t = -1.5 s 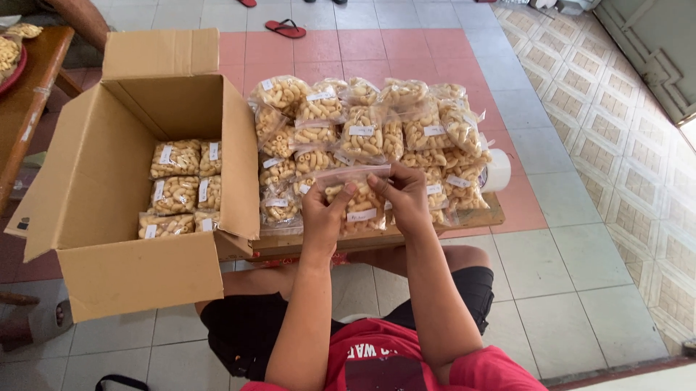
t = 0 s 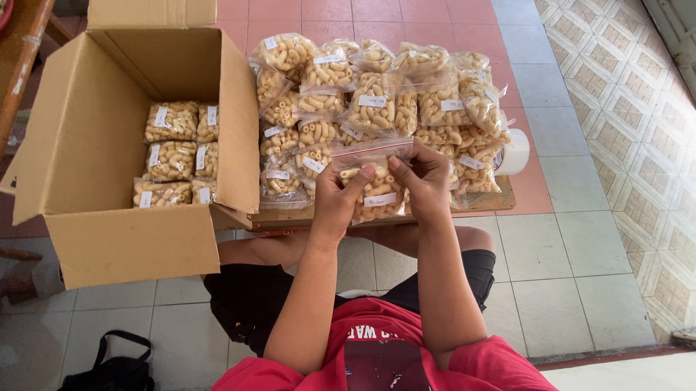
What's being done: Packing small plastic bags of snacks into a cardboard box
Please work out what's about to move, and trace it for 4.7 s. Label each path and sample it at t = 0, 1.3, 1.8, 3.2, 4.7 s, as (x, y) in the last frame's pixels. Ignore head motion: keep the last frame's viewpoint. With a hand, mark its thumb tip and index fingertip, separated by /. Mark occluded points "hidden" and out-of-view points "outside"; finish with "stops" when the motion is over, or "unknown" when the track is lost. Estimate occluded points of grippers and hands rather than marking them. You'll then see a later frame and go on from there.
clear bag of macaroni snacks: (372, 182) (375, 176) (368, 180) (365, 158) (370, 163)
left hand: (376, 167)/(370, 163) (387, 191)/(352, 140) (383, 189)/(347, 141) (376, 170)/(342, 138) (383, 171)/(359, 146)
right hand: (385, 158)/(388, 158) (374, 174)/(371, 156) (388, 171)/(384, 144) (392, 152)/(400, 124) (405, 145)/(391, 158)

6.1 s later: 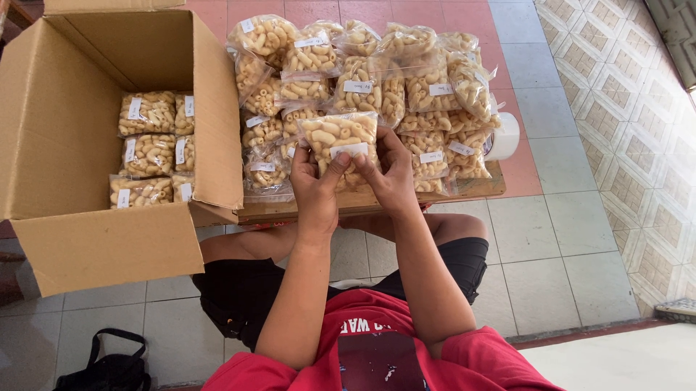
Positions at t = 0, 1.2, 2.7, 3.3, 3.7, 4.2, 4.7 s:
clear bag of macaroni snacks: (340, 144) (356, 150) (318, 147) (150, 87) (103, 136) (114, 177) (117, 194)
left hand: (350, 154)/(323, 130) (365, 165)/(343, 135) (316, 159)/(294, 137) (85, 185)/(78, 160) (50, 185)/(72, 164) (83, 200)/(91, 192) (88, 198)/(92, 192)
right hand: (356, 152)/(358, 133) (380, 142)/(375, 140) (329, 144)/(334, 128) (146, 79)/(151, 57) (85, 128)/(136, 108) (116, 181)/(121, 154) (116, 199)/(125, 172)

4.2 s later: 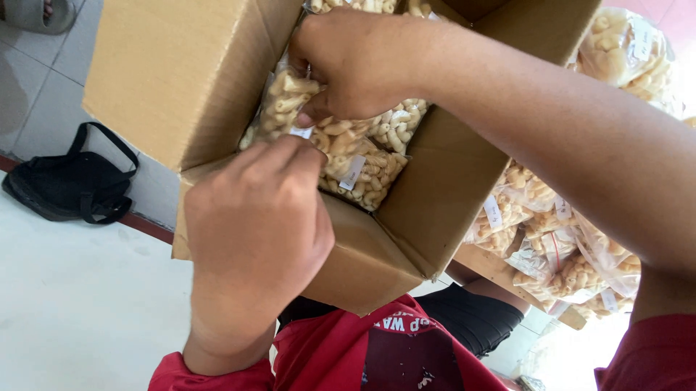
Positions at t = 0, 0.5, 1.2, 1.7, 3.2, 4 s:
clear bag of macaroni snacks: (299, 114) (277, 123) (295, 124) stops
clear bag of macaroni snacks: (499, 212) (499, 212) (499, 212) (499, 212) (499, 212) (520, 245)
left hand: (288, 189)/(303, 182) (296, 189)/(308, 189) (362, 215)/(383, 168) (594, 388)/(634, 350) (490, 264)/(480, 247) (501, 261)/(500, 262)
right hand: (303, 126)/(334, 96) (276, 134)/(309, 104) (368, 145)/(334, 96) (647, 368)/(671, 332) (506, 281)/(511, 255) (531, 304)/(519, 282)

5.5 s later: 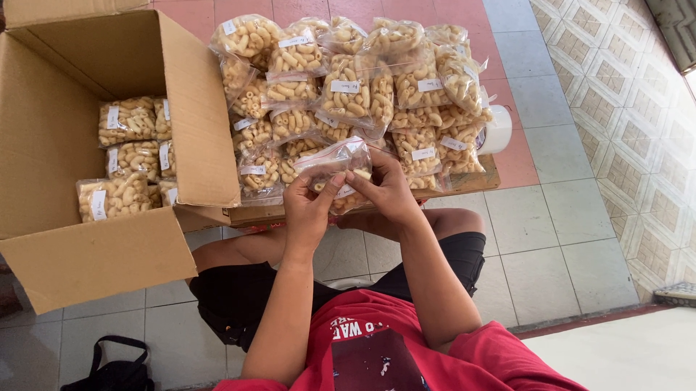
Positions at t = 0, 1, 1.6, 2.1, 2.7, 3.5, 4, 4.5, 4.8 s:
left hand: (344, 176)/(337, 171) (344, 180)/(339, 178) (358, 205)/(327, 163) (354, 205)/(315, 151) (350, 196)/(311, 162) (353, 191)/(332, 171) (359, 205)/(343, 168) (356, 194)/(337, 166) (359, 193)/(340, 166)
right hand: (339, 177)/(344, 174) (343, 173)/(346, 176) (375, 170)/(387, 142) (341, 182)/(335, 164) (347, 172)/(341, 154) (369, 154)/(367, 145) (370, 154)/(367, 148) (358, 158)/(357, 161) (364, 156)/(363, 165)

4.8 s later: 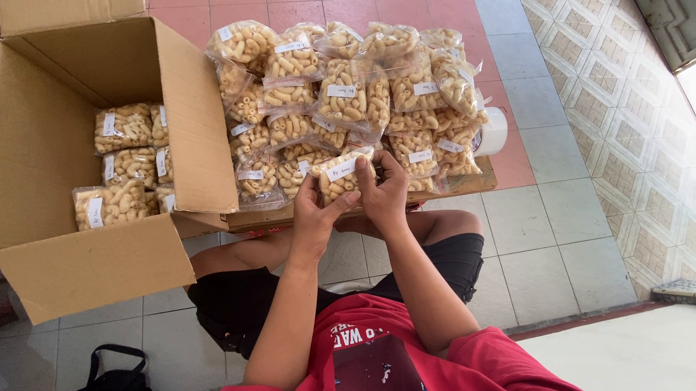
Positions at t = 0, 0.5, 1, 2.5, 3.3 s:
left hand: (357, 193)/(337, 166) (348, 181)/(330, 157) (353, 188)/(332, 158) (347, 188)/(329, 164) (342, 179)/(326, 155)
right hand: (361, 156)/(360, 165) (349, 171)/(353, 161) (355, 173)/(359, 154) (354, 182)/(365, 139) (345, 186)/(361, 132)

